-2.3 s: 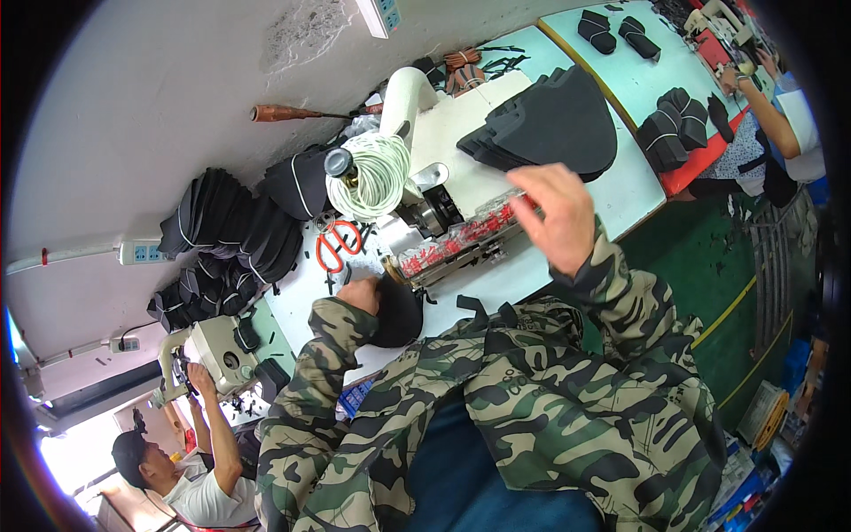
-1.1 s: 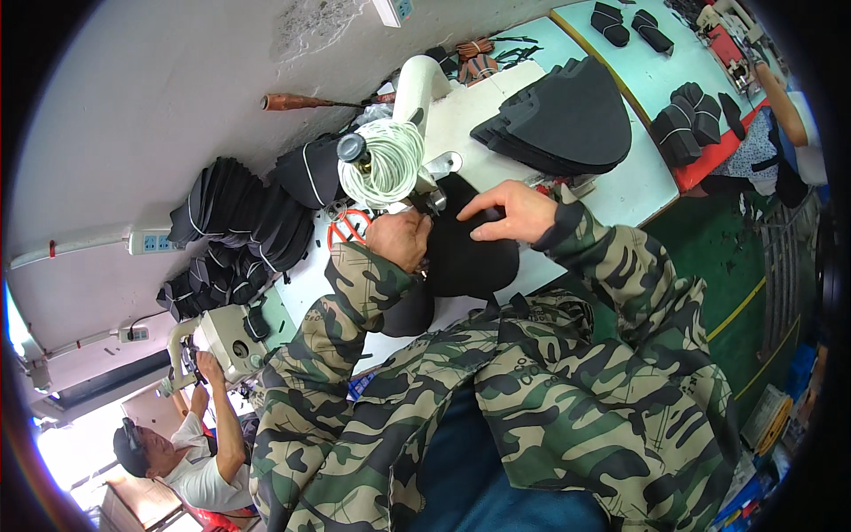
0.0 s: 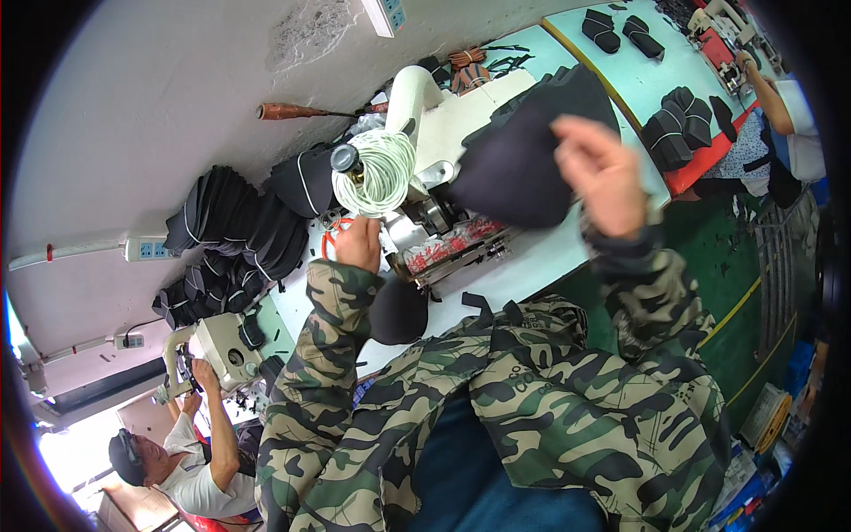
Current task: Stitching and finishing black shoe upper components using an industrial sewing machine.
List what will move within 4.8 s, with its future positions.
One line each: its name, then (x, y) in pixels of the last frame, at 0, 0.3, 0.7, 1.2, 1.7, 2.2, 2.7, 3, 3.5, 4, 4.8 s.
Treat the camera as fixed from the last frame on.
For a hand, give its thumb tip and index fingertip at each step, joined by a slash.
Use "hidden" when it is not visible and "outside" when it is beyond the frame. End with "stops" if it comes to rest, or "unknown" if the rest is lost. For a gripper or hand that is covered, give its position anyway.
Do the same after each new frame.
black shoe upper piece: (516, 173) (556, 119) (561, 130) (561, 130) (561, 130) (561, 130) (561, 130) hidden hidden hidden hidden
black shoe upper piece: (398, 311) (401, 308) (390, 325) (390, 284) (469, 223) (424, 273) (582, 94) (567, 116) (564, 126) stops
black shoe upper piece: hidden hidden hidden hidden (400, 309) (400, 309) (400, 309) (404, 306) (404, 310) (402, 303) (469, 228)
left hand: (374, 218)/(375, 223) (385, 283)/(379, 273) (390, 313)/(395, 305) (390, 237)/(389, 238) (422, 241)/(421, 238) (404, 227)/(406, 239) (378, 254)/(368, 254) (382, 287)/(376, 280) (378, 288)/(377, 282) (396, 284)/(393, 284) (418, 248)/(426, 251)
right hand: (567, 153)/(560, 131) (604, 128)/(589, 105) (514, 203)/(508, 192) (431, 275)/(423, 259) (485, 219)/(471, 204) (438, 302)/(422, 275) (622, 134)/(624, 90) (564, 173)/(559, 144) (481, 255)/(475, 238) (445, 295)/(433, 282) (492, 217)/(475, 202)

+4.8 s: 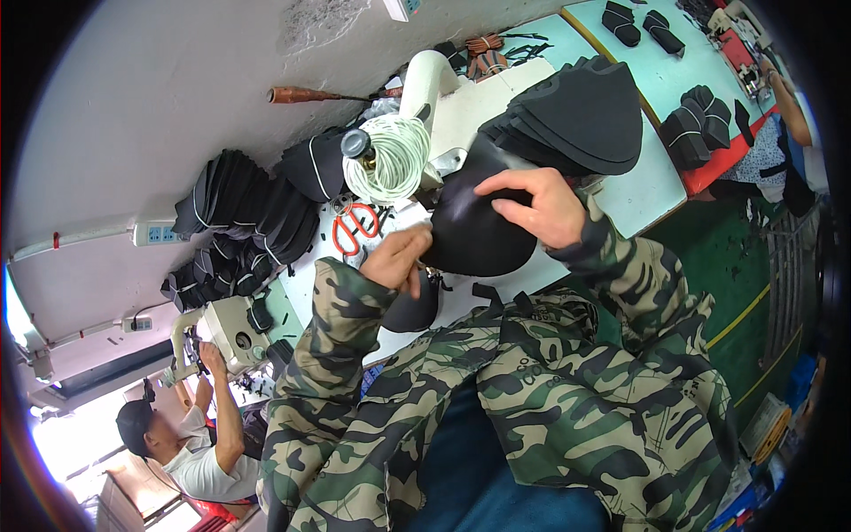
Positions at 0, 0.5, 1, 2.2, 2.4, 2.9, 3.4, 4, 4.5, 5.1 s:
black shoe upper piece: (479, 219) (451, 249) (604, 85) (583, 113) (583, 113) (583, 113) (583, 113) hidden hidden hidden
black shoe upper piece: (414, 309) (414, 309) (406, 298) (396, 279) (415, 264) (460, 231) (464, 213) (585, 114) stops
black shoe upper piece: hidden hidden hidden hidden (402, 313) (402, 313) (402, 313) (412, 297) (418, 285) (462, 243)
left hand: (425, 237)/(434, 240) (426, 207)/(425, 223) (394, 275)/(387, 269) (399, 231)/(396, 236) (421, 213)/(412, 210) (427, 247)/(441, 265) (417, 212)/(418, 231) (399, 279)/(388, 268) (416, 255)/(411, 258) (428, 219)/(416, 218)
right hand: (503, 207)/(486, 191) (475, 277)/(460, 251) (631, 122)/(618, 95) (430, 271)/(421, 251) (448, 262)/(436, 247) (492, 234)/(475, 211) (501, 232)/(479, 184) (520, 223)/(513, 200) (455, 277)/(443, 264) (485, 232)/(472, 221)

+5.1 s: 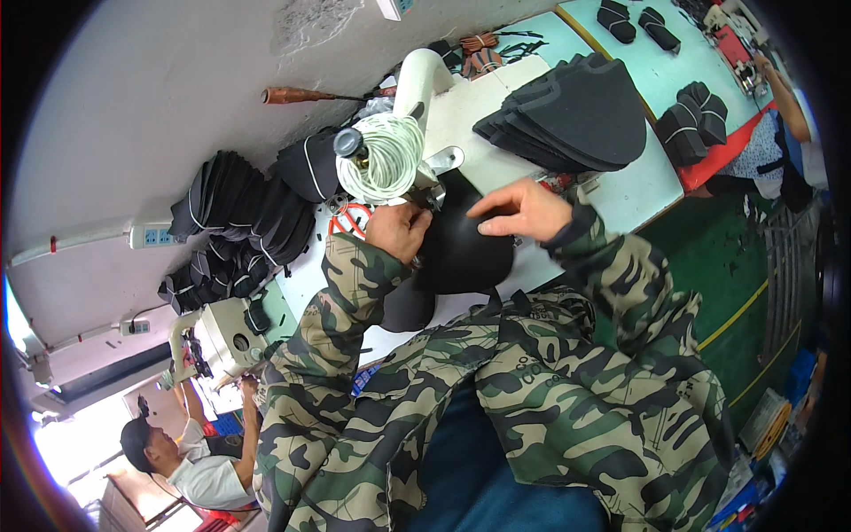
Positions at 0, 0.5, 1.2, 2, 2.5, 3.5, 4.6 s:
black shoe upper piece: (464, 239) (448, 263) (615, 68) (590, 112) (590, 112) hidden hidden
black shoe upper piece: (408, 309) (408, 309) (404, 297) (399, 271) (483, 215) (599, 97) (588, 112)
black shoe upper piece: hidden hidden hidden hidden (409, 301) (409, 301) (400, 266)
left hand: (430, 216)/(418, 215) (411, 225)/(418, 237) (389, 272)/(380, 262) (402, 231)/(402, 232) (435, 226)/(434, 221) (390, 229)/(383, 226) (407, 215)/(402, 217)
right hand: (487, 229)/(474, 218) (468, 283)/(452, 265) (659, 116)/(651, 76) (439, 264)/(431, 246) (498, 205)/(482, 190) (649, 135)/(637, 92) (440, 262)/(430, 244)

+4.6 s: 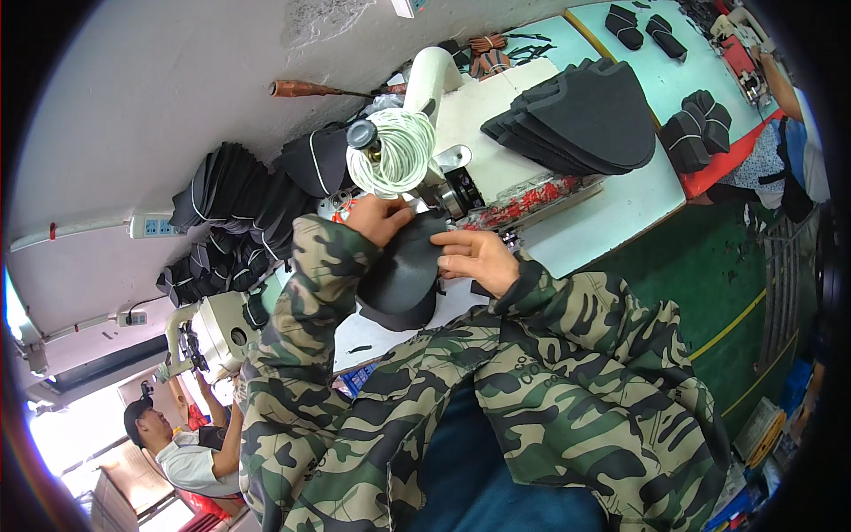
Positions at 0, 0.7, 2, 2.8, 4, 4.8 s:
black shoe upper piece: (403, 263) (451, 269) (597, 115) (597, 115) (597, 115) hidden
black shoe upper piece: hidden (399, 308) (430, 297) (482, 224) (510, 183) (603, 114)
left hand: (410, 213)/(405, 215) (415, 234)/(421, 248) (420, 288)/(418, 285) (431, 215)/(425, 214) (430, 203)/(432, 224) (411, 296)/(411, 296)
right hand: (443, 261)/(433, 242) (487, 274)/(468, 258) (475, 281)/(460, 268) (497, 218)/(483, 203) (541, 206)/(536, 155) (498, 273)/(485, 255)

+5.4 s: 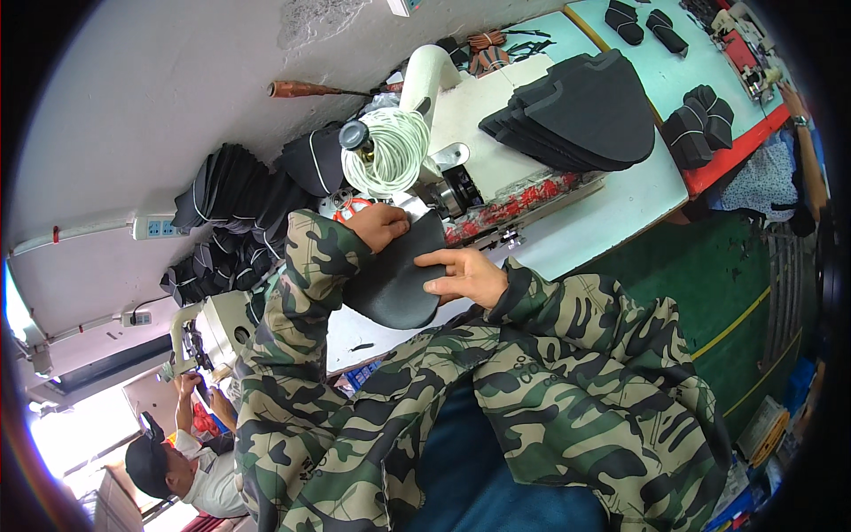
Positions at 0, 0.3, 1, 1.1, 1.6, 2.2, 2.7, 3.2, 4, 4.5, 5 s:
black shoe upper piece: (398, 274) (405, 271) (477, 233) (487, 208) (437, 261) (560, 117) (593, 110) stops
black shoe upper piece: hidden hidden (417, 302) (417, 302) (417, 302) (417, 302) (409, 300) (410, 271) (486, 217) (436, 264) (534, 132)
left hand: (404, 227)/(404, 226) (405, 231)/(405, 231) (428, 220)/(421, 218) (438, 226)/(439, 223) (410, 213)/(418, 225) (388, 230)/(383, 227) (393, 286)/(390, 280) (406, 233)/(408, 233) (425, 223)/(426, 220) (417, 215)/(420, 231) (392, 197)/(398, 209)
right hand: (428, 287)/(417, 264) (439, 279)/(427, 255) (486, 231)/(472, 214) (507, 209)/(492, 194) (454, 290)/(440, 259) (625, 146)/(604, 116) (545, 204)/(539, 189) (452, 255)/(442, 241) (488, 214)/(474, 202) (462, 285)/(444, 267) (567, 157)/(579, 88)

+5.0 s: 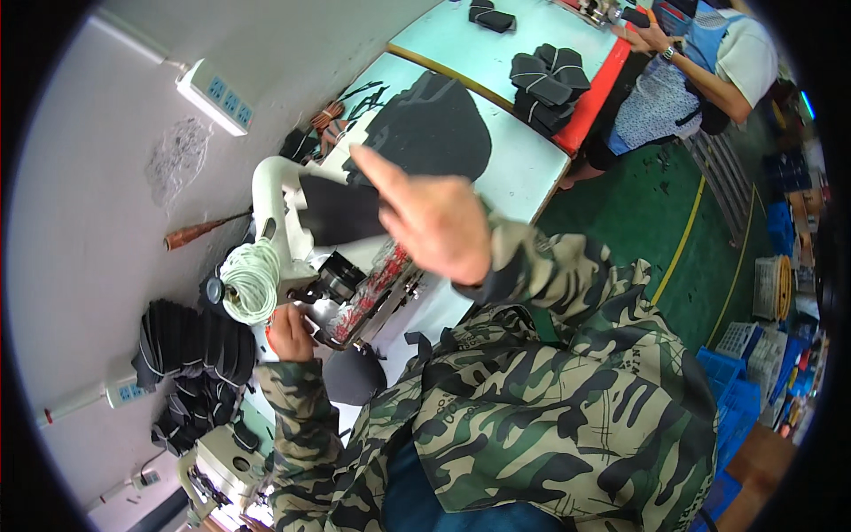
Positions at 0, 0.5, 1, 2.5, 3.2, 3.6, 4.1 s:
black shoe upper piece: (346, 210) (422, 134) (420, 142) (420, 142) hidden hidden hidden
black shoe upper piece: (354, 376) (363, 377) (344, 364) (351, 344) (419, 131) (423, 140) (423, 140)
black shoe upper piece: hidden hidden hidden (343, 400) (367, 375) (362, 387) (323, 360)
left hand: (293, 305)/(304, 313) (343, 372)/(333, 368) (325, 347)/(328, 345) (311, 305)/(320, 318) (353, 368)/(338, 361) (353, 380)/(357, 372) (312, 316)/(314, 319)
right hand: (393, 210)/(363, 148) (390, 209)/(380, 182) (371, 342)/(360, 335) (375, 356)/(353, 339) (428, 172)/(416, 155) (395, 329)/(383, 326) (356, 337)/(347, 323)

